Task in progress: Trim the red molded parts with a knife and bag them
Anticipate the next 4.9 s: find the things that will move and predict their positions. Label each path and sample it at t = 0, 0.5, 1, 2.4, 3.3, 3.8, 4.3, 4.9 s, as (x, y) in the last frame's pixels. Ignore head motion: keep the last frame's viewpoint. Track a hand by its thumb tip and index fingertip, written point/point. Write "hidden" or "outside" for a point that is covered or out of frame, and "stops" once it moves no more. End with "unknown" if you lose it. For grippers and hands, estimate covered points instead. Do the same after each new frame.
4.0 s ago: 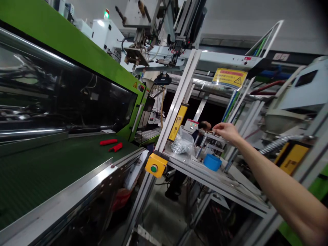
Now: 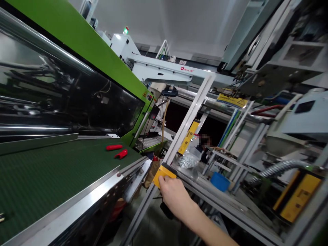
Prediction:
craft knife with cream handle: (2, 217) (2, 217) (2, 217) hidden outside hidden hidden hidden
red molded plastic part: (114, 147) (114, 147) (111, 152) (22, 195) stops
right hand: (161, 189)/(161, 184) (152, 188)/(154, 185) (108, 159)/(111, 154) unknown

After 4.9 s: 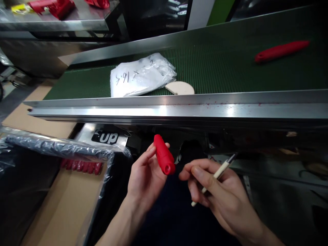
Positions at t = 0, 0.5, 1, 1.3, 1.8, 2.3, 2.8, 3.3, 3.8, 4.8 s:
craft knife with cream handle: (215, 176) (195, 156) (187, 151) (184, 153) (182, 157) (194, 183) (198, 198) (202, 159) (201, 157) (206, 163)
red molded plastic part: (164, 154) (166, 168) (169, 192) (170, 194) (168, 195) (161, 184) (153, 171) (156, 202) (155, 204) (164, 209)
left hand: (157, 148)/(161, 143) (158, 152)/(161, 140) (164, 163)/(173, 157) (166, 165)/(175, 160) (164, 165)/(171, 160) (158, 156)/(164, 152) (148, 146)/(152, 142) (176, 188)/(163, 172) (173, 189)/(168, 175) (173, 195)/(180, 179)
right hand: (195, 169)/(185, 171) (200, 164)/(191, 144) (202, 162)/(186, 150) (202, 164)/(186, 153) (203, 170)/(185, 160) (201, 197)/(176, 188) (202, 209)/(178, 205) (202, 174)/(180, 163) (205, 172)/(184, 161) (200, 171)/(193, 154)

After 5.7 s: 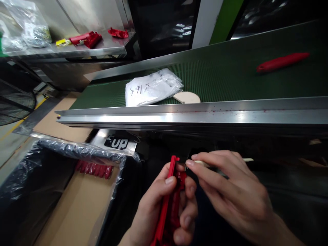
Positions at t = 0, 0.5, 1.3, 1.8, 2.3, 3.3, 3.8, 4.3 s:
craft knife with cream handle: (205, 163) (204, 162) (232, 148) (214, 203) (257, 164) outside outside outside
red molded plastic part: (170, 201) (171, 202) (168, 202) (174, 160) (198, 147) (256, 132) (240, 73) (218, 81)
red molded plastic part: (283, 62) (283, 62) (283, 62) (283, 62) (283, 62) (283, 62) (283, 62) (281, 53)
left hand: (173, 175)/(184, 172) (173, 174)/(187, 181) (169, 174)/(181, 182) (159, 152)/(160, 140) (177, 141)/(178, 139) (251, 112)/(255, 116) (229, 55)/(226, 60) (209, 53)/(209, 51)
right hand: (206, 175)/(189, 167) (205, 173)/(188, 166) (224, 161)/(222, 145) (194, 194)/(184, 183) (233, 153)/(222, 148) outside/(294, 133) outside (308, 43)/(312, 46)

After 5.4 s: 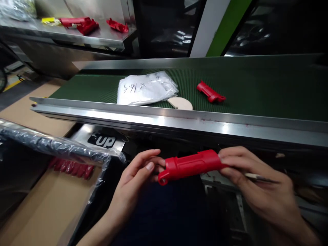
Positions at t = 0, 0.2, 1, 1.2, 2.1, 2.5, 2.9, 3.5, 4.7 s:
craft knife with cream handle: (251, 176) (228, 169) (210, 174) (207, 202) (213, 180) (213, 197) (188, 161) (185, 163) (186, 192)
red molded plastic part: (192, 165) (178, 175) (169, 177) (167, 169) (176, 173) (166, 180) (169, 195) (168, 200) (160, 188)
left hand: (155, 163)/(160, 154) (155, 161)/(165, 157) (161, 168)/(158, 149) (157, 165)/(154, 150) (168, 174)/(171, 172) (163, 165)/(164, 152) (167, 178)/(170, 161) (165, 181)/(170, 163) (159, 170)/(162, 155)
right hand: (222, 170)/(220, 168) (205, 168)/(201, 168) (191, 172)/(185, 164) (185, 196)/(180, 186) (191, 174)/(185, 168) (193, 195)/(188, 171) (201, 173)/(187, 157) (201, 177)/(187, 163) (194, 204)/(172, 193)

